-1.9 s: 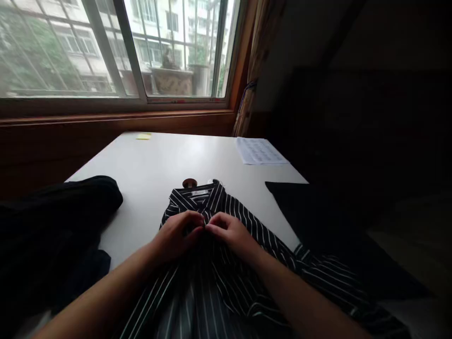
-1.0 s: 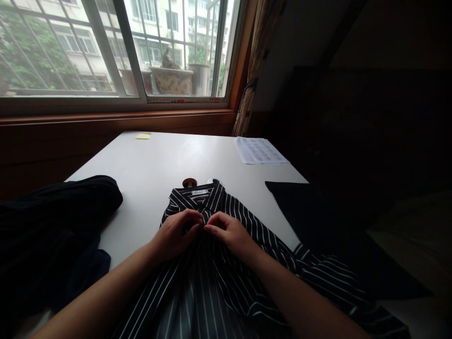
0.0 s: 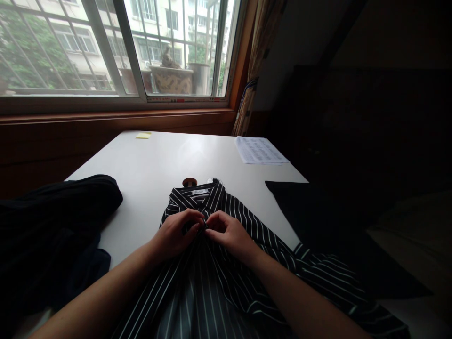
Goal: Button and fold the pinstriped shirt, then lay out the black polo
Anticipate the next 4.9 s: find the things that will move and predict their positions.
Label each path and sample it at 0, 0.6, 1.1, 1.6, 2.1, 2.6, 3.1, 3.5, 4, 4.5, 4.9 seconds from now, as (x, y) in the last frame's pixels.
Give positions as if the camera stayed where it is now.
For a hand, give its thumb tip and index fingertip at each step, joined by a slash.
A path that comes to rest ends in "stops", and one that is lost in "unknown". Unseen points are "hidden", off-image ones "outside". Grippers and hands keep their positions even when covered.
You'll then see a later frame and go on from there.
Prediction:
left hand: (199, 226)/(203, 219) (194, 219)/(199, 215) (196, 224)/(207, 217) (193, 221)/(204, 211) stops

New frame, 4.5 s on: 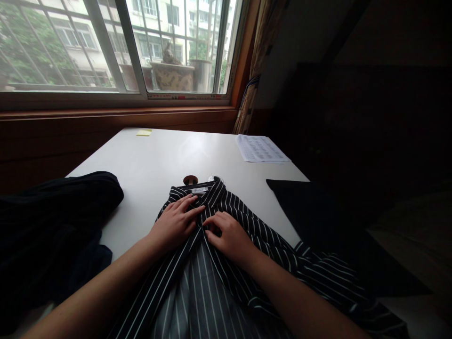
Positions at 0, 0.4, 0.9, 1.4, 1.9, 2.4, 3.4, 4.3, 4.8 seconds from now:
black pinstriped shirt: (215, 264) (215, 264) (215, 264) (215, 264) (215, 264) (215, 264) (213, 267) (208, 273) (209, 275)
left hand: (194, 220)/(205, 207) (194, 220)/(206, 207) (194, 220)/(206, 207) (194, 220)/(205, 207) (194, 220)/(205, 207) (194, 220)/(205, 208) (182, 212)/(187, 214) (180, 203)/(185, 197) (182, 247)/(193, 237)
right hand: (209, 231)/(205, 228) (210, 231)/(206, 225) (209, 232)/(206, 230) (209, 231)/(205, 225) (209, 232)/(206, 228) (208, 232)/(206, 230) (207, 215)/(205, 217) (210, 241)/(211, 231) (220, 234)/(219, 235)

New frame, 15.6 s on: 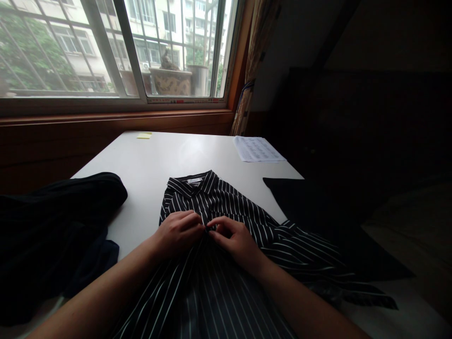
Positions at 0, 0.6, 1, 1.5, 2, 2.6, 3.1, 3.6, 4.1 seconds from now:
left hand: (202, 231)/(202, 232) (202, 231)/(200, 233) (202, 231)/(201, 232) (201, 231)/(201, 231) (200, 226)/(205, 224) (192, 215)/(206, 209) (190, 216)/(199, 203) stops
right hand: (210, 234)/(208, 228) (209, 233)/(209, 229) (210, 232)/(209, 229) (218, 221)/(216, 226) (210, 235)/(209, 234) (205, 244)/(202, 239) (207, 246)/(200, 236) (206, 252)/(200, 247) (207, 248)/(199, 235)

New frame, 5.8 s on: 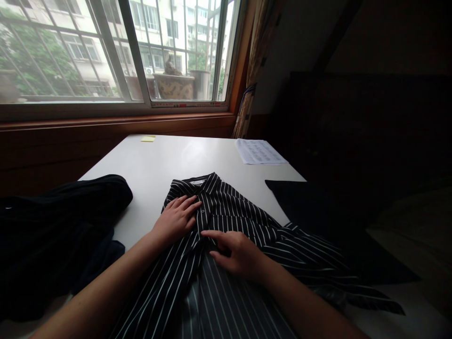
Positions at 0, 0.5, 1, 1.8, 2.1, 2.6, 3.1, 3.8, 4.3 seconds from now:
black pinstriped shirt: (217, 259) (215, 261) (215, 263) (216, 263) (219, 266) stops
left hand: (194, 217)/(202, 203) (191, 213)/(198, 200) (191, 211)/(198, 199) (188, 198)/(198, 191) (197, 223)/(199, 223) (185, 253)/(191, 243) (203, 254)/(205, 243) (209, 262)/(215, 260) (205, 262)/(211, 257)
right hand: (214, 254)/(202, 234) (221, 228)/(217, 213) (232, 233)/(226, 230) (224, 236)/(222, 236) (224, 236)/(223, 237) (226, 234)/(224, 237) (225, 234)/(223, 237) (224, 236)/(223, 238) (222, 239)/(221, 239)

